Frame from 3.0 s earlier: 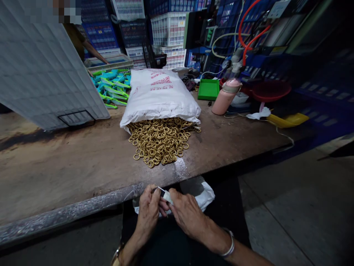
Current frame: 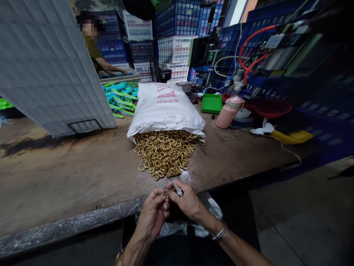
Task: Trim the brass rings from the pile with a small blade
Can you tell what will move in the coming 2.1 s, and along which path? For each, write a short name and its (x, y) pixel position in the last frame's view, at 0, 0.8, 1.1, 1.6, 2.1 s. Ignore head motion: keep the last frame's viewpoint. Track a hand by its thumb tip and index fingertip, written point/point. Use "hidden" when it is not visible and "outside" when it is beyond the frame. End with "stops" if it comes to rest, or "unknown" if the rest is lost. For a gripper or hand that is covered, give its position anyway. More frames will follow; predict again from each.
small blade with white-wrapped handle: (178, 189) (173, 191) (171, 195) (171, 195) (189, 167)
left hand: (166, 195)/(162, 193) (164, 194)/(165, 198) (166, 193)/(165, 198) (167, 194)/(167, 200) (168, 195)/(170, 201)
right hand: (168, 191)/(168, 191) (175, 195)/(169, 194) (177, 201)/(170, 199) (177, 202)/(170, 200) (191, 170)/(188, 168)

